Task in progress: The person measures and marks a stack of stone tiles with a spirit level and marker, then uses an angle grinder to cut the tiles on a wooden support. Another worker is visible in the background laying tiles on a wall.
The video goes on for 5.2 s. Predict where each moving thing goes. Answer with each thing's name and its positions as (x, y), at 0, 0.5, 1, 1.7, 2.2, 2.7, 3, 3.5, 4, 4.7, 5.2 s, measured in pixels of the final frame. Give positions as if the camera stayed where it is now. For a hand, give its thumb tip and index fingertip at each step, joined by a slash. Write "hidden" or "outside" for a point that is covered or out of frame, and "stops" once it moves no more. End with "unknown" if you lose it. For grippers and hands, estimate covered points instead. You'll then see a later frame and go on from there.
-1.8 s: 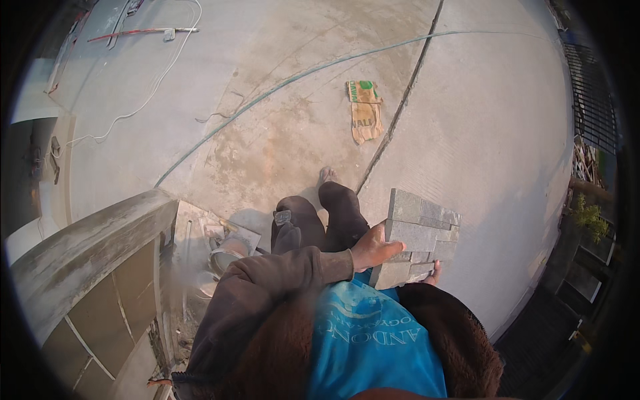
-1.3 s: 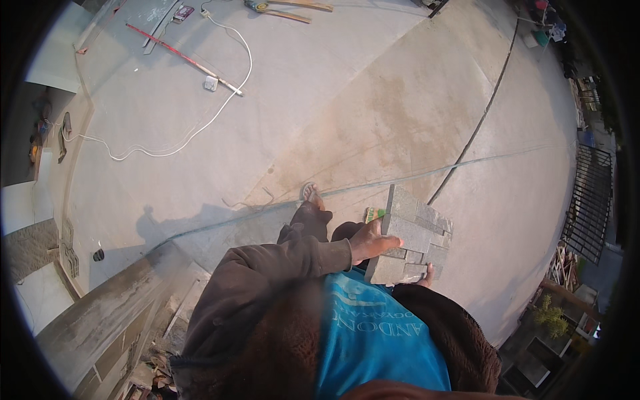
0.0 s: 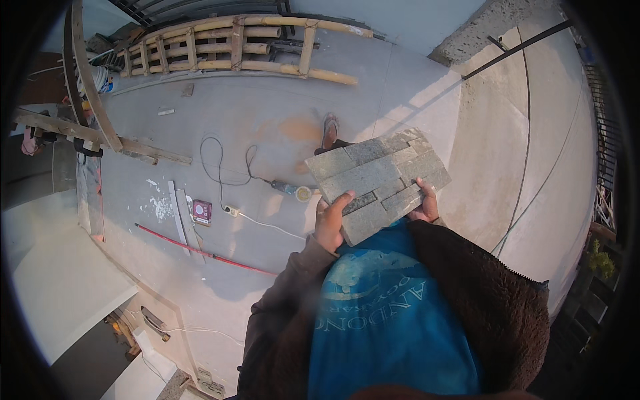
gray stacked stone tile panel: (378, 182) (307, 78) (297, 73) (298, 48) (358, 94) (254, 82) (201, 101) (145, 129) (136, 133) (135, 150) (163, 223)
wide light wooden plank: (354, 201) (354, 201) (354, 201) (354, 201) (437, 260) (151, 241) stops
narrow brown wooden plank: (348, 228) (348, 228) (348, 228) (348, 228) (348, 228) (326, 344) (330, 334) (358, 342) (363, 354) (256, 313) (256, 313)
left hand: (349, 193)/(346, 181) (264, 71)/(271, 74) (258, 36)/(264, 54) (251, 7)/(268, 20) outside/(294, 7) outside unknown
right hand: (415, 177)/(401, 175) (341, 86)/(335, 90) (310, 99)/(315, 96) (295, 155)/(290, 159) (362, 277)/(388, 299) (297, 371)/(312, 384) (294, 353)/(312, 370) (326, 360)/(348, 379) (336, 378)/(345, 383) (274, 364)/(309, 325) (238, 398)/(296, 387)

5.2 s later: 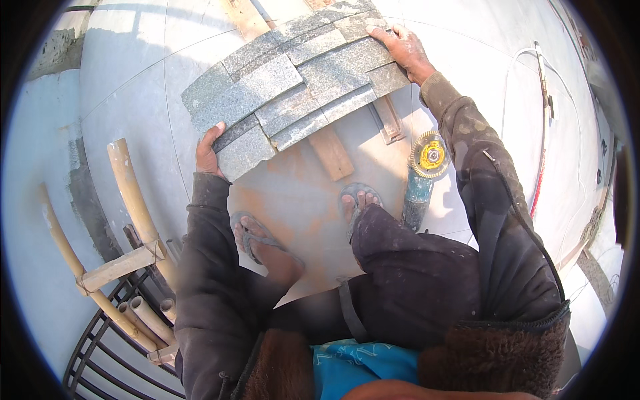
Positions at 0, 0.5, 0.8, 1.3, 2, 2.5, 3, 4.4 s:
gray stacked stone tile panel: (295, 80) (292, 78) (296, 77) (295, 76) (304, 79) (320, 78) stops
blue angle grinder: (421, 182) (421, 182) (421, 182) (421, 182) (421, 182) (430, 191) (449, 174) hidden
left hand: (216, 128)/(224, 122) (205, 133)/(198, 125) (207, 132)/(198, 122) (206, 130)/(200, 125) (199, 124)/(185, 131) (147, 137)/(136, 145) (464, 250)/(450, 213) unknown
right hand: (371, 33)/(378, 33) (384, 31)/(392, 32) (385, 31)/(396, 29) (387, 30)/(395, 35) (403, 27)/(412, 25) (454, 215)/(472, 195) (463, 203)/(464, 180) unknown

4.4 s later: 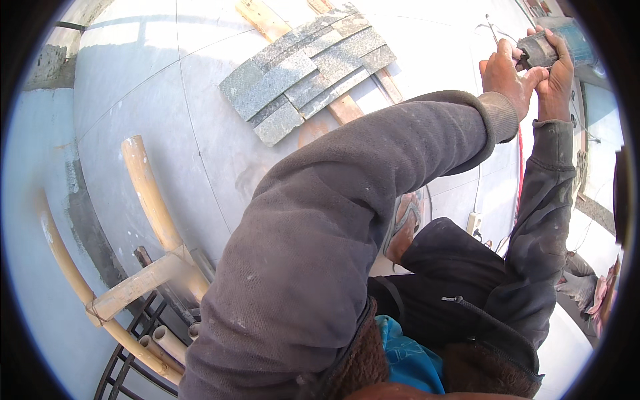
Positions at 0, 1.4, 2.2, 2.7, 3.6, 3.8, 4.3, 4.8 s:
blue angle grinder: (565, 45) (300, 50) (280, 59) (282, 58) (281, 57) (280, 56) (282, 57) (286, 63)
left hand: (540, 79)/(514, 60) (323, 60)/(303, 61) (253, 87)/(234, 95) (256, 89)/(236, 95) (256, 88)/(234, 97) (256, 88)/(229, 99) stops
right hand: (547, 32)/(540, 28) (315, 99)/(330, 75) (299, 96)/(307, 77) (302, 92)/(310, 72) (297, 93)/(307, 70) (296, 94)/(306, 70) (297, 95)/(309, 72) (302, 99)/(313, 77)

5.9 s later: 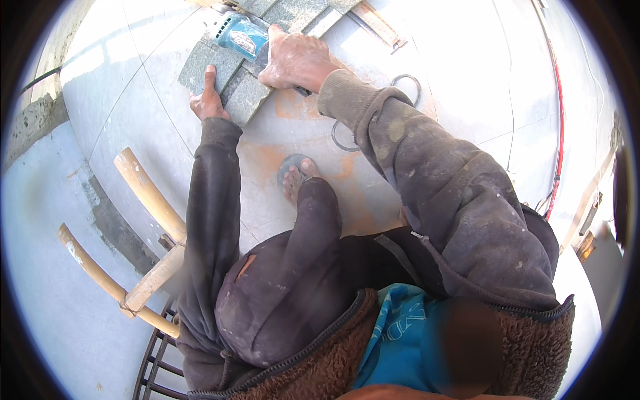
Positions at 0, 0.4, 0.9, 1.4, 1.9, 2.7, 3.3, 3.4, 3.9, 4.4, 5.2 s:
blue angle grinder: (243, 37) (246, 39) (238, 35) (225, 29) (221, 26) (229, 31) (225, 27) (226, 27) (233, 32) (229, 30) (235, 31)
right hand: (271, 75)/(279, 46) (273, 77)/(284, 49) (269, 69)/(277, 42) (253, 64)/(264, 32) (249, 63)/(260, 30) (255, 67)/(268, 33) (249, 65)/(262, 32) (248, 65)/(263, 31) (260, 69)/(272, 37) (257, 66)/(269, 34) (265, 69)/(274, 39)

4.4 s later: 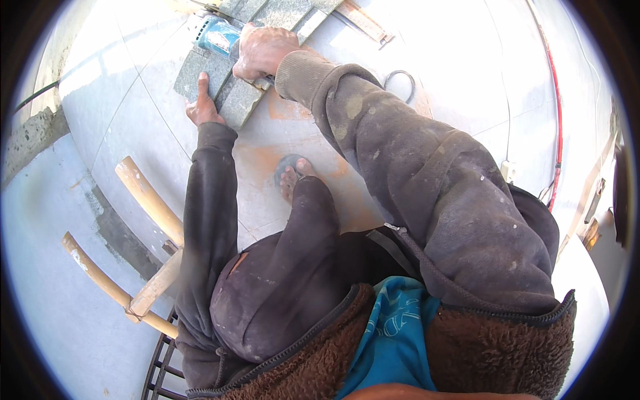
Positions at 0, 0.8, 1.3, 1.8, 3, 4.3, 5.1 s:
gray stacked stone tile panel: (255, 18) (255, 21) (255, 22) (253, 22) (254, 44) (242, 37) (242, 38)
blue angle grinder: (219, 36) (225, 37) (231, 41) (229, 40) (228, 28) (274, 68) (275, 69)
left hand: (205, 75)/(197, 83) (206, 75)/(198, 84) (205, 75)/(197, 83) (205, 75)/(198, 82) (207, 74)/(197, 83) (206, 75)/(212, 90) (208, 75)/(215, 89)
right hand: (247, 69)/(258, 37) (255, 71)/(263, 42) (258, 75)/(266, 46) (255, 72)/(265, 46) (255, 63)/(265, 33) (307, 110)/(313, 76) (306, 109)/(312, 74)

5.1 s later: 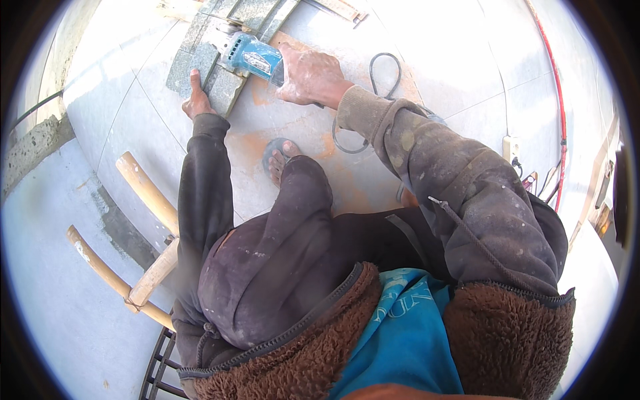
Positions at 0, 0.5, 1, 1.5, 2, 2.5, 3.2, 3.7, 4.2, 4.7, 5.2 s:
blue angle grinder: (253, 56) (253, 56) (253, 55) (262, 59) (261, 59) (254, 56) (263, 59) (261, 57) (259, 57) (265, 60) (271, 63)
right hand: (285, 90)/(289, 58) (289, 88)/(291, 62) (285, 89)/(290, 59) (295, 92)/(299, 66) (295, 93)/(298, 68) (286, 90)/(290, 59) (296, 92)/(298, 66) (294, 90)/(297, 67) (291, 89)/(294, 65) (298, 93)/(300, 68) (304, 97)/(307, 72)

